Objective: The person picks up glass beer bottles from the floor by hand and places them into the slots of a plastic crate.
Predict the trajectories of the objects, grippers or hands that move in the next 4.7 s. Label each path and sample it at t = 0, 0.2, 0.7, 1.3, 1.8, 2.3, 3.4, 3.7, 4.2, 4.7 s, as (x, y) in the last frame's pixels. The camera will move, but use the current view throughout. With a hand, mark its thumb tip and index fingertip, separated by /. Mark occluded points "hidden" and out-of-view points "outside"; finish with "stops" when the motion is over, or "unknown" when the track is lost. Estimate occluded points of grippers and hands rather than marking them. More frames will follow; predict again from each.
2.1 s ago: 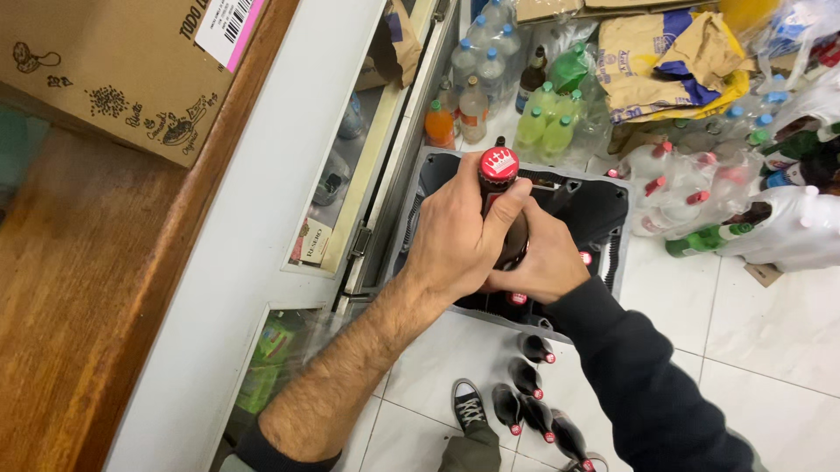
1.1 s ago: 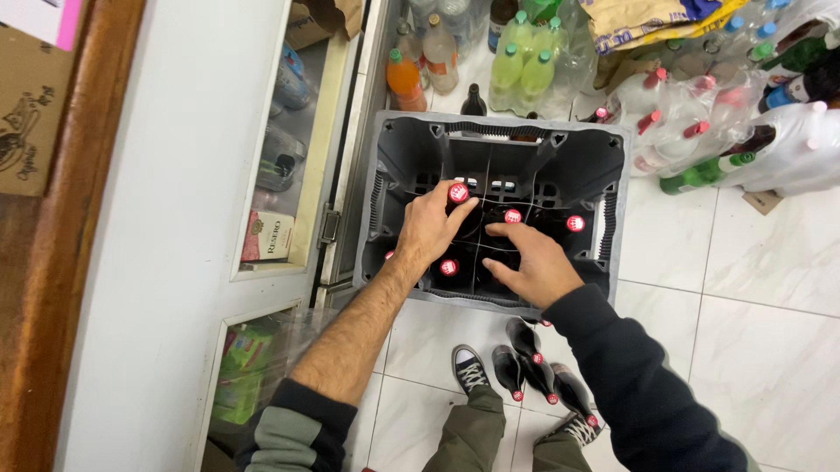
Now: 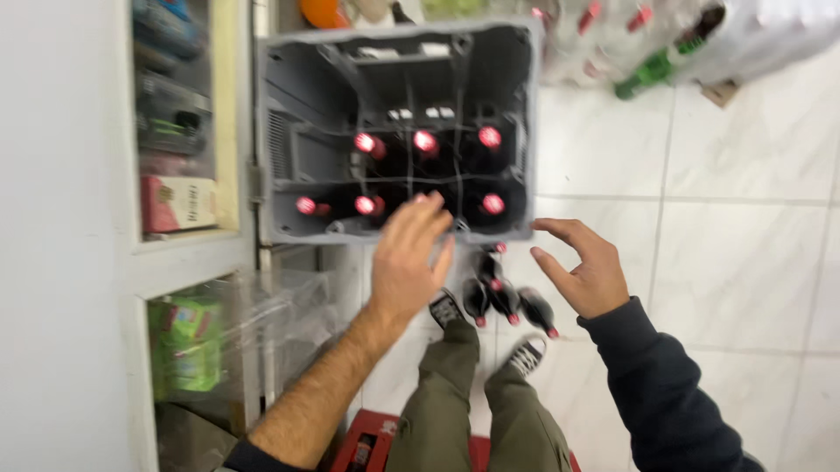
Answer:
dark beer bottle with red cap: (535, 311) (535, 311) (546, 312) (556, 316) (661, 359) (718, 426) (259, 228) (233, 168) (288, 141) (319, 144)
left hand: (450, 237)/(450, 215) (529, 330)/(534, 306) (544, 350)/(552, 331) (551, 333)/(556, 334) (687, 384)/(676, 377) outside/(769, 394) (81, 139)/(121, 147) (111, 82)/(112, 84) (261, 95)/(257, 92) (317, 129)/(298, 134)
right hand: (534, 252)/(535, 224) (573, 302)/(580, 278) (579, 352)/(579, 339) (577, 350)/(581, 331) (613, 370)/(637, 316) (630, 425)/(663, 357) (283, 282)/(286, 150) (270, 227)/(276, 97) (426, 280)/(431, 246) (410, 267)/(416, 233)

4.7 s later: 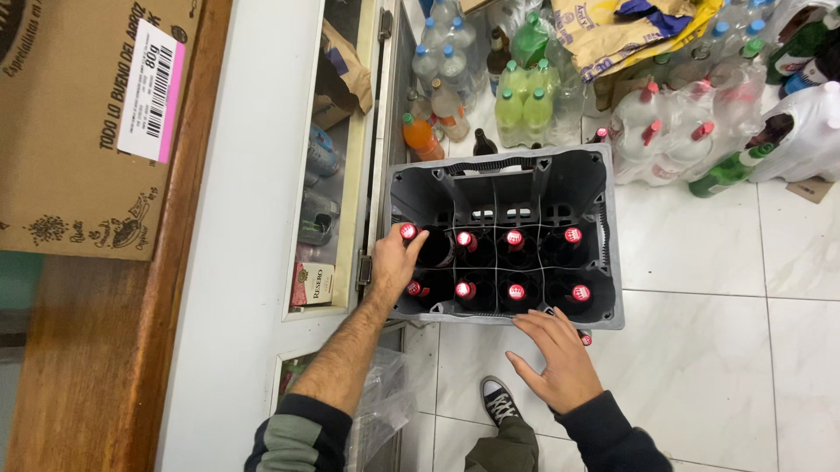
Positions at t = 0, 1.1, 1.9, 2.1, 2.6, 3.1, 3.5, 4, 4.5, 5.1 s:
dark beer bottle with red cap: (605, 403) (605, 403) (602, 395) (620, 407) (738, 460) (776, 458) (668, 318) (613, 167) (592, 176) (572, 199)
left hand: (427, 232)/(409, 236) (593, 425)/(598, 411) (607, 408)/(603, 405) (618, 421)/(622, 420) outside outside outside/(750, 250) (651, 99)/(613, 98) (606, 153)/(585, 146) (582, 187)/(566, 178)
right hand: (508, 355)/(513, 322) (631, 466)/(636, 442) (633, 453)/(635, 433) (630, 452)/(637, 423) (690, 466)/(722, 412) (666, 470)/(732, 410) (598, 363)/(678, 260) (652, 361)/(668, 336) (587, 427)/(592, 412) (583, 435)/(586, 422)

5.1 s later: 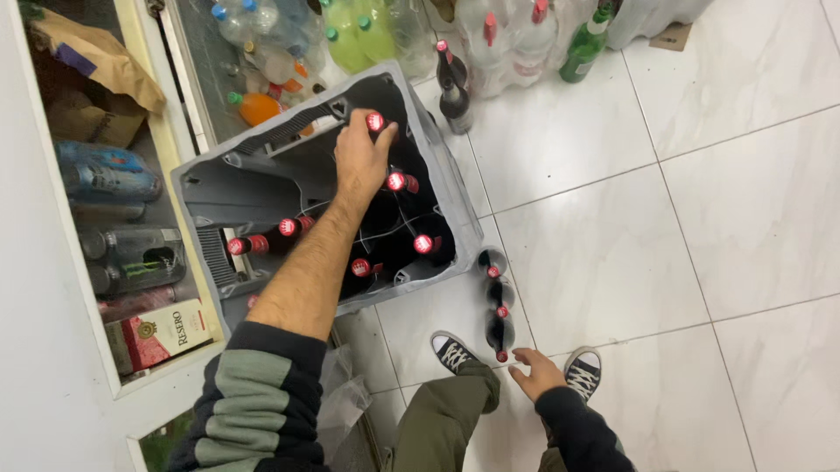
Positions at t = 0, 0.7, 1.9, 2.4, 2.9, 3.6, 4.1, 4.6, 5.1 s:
dark beer bottle with red cap: (500, 298) (497, 297) (577, 236) (441, 204) (256, 150) (289, 138) (323, 154) (343, 167) (333, 162)
left hand: (393, 124)/(377, 119) (509, 334)/(509, 315) (725, 325)/(630, 249) unknown
right hand: (510, 367)/(512, 352) (520, 356)/(521, 341) (532, 314)/(604, 225) (385, 348)/(492, 196) (239, 279)/(285, 126) (495, 266)/(515, 234) unknown

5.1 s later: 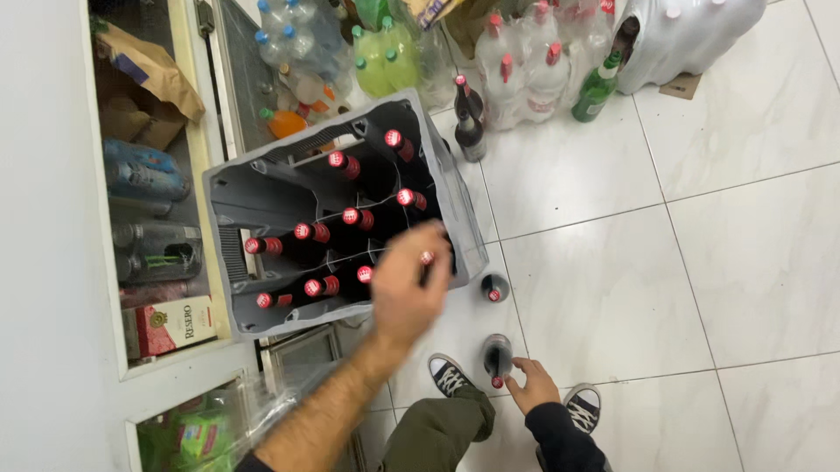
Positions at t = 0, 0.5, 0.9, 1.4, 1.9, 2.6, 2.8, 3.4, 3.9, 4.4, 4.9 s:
dark beer bottle with red cap: (493, 288) (494, 289) (499, 294) (547, 323) (499, 334) (241, 338) (178, 298) (153, 198) (260, 185) (298, 188) (305, 190)
left hand: (443, 252)/(440, 242) (485, 304)/(494, 296) (495, 306)/(499, 301) (550, 348)/(545, 330) (493, 347)/(479, 320) outside outside (74, 115)/(77, 115) (237, 139)/(225, 143) (294, 174)/(282, 176) (304, 178)/(280, 171)
right hand: (506, 378)/(512, 362) (518, 354)/(521, 338) (526, 343)/(531, 322) (530, 353)/(556, 291) (482, 386)/(513, 284) (267, 385)/(290, 259) (214, 361)/(239, 223) (252, 243)/(262, 163) (309, 289)/(301, 255) (400, 384)/(398, 369) (475, 410)/(473, 392)

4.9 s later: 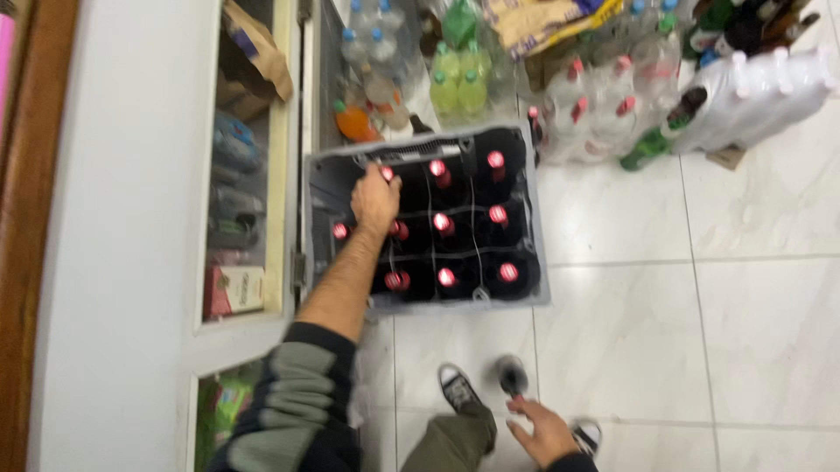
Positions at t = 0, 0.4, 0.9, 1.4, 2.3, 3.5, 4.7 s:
dark beer bottle with red cap: (512, 378) (512, 378) (507, 377) (516, 382) (597, 365) (324, 236) (357, 196)
left hand: (403, 175)/(379, 164) (519, 384)/(514, 365) (516, 411)/(515, 385) (515, 400)/(521, 402) (688, 435)/(640, 383) outside/(47, 146) (296, 167)/(282, 152)
right hand: (509, 420)/(508, 402) (533, 418)/(530, 401) (538, 413)/(536, 400) (541, 412)/(541, 391) unknown

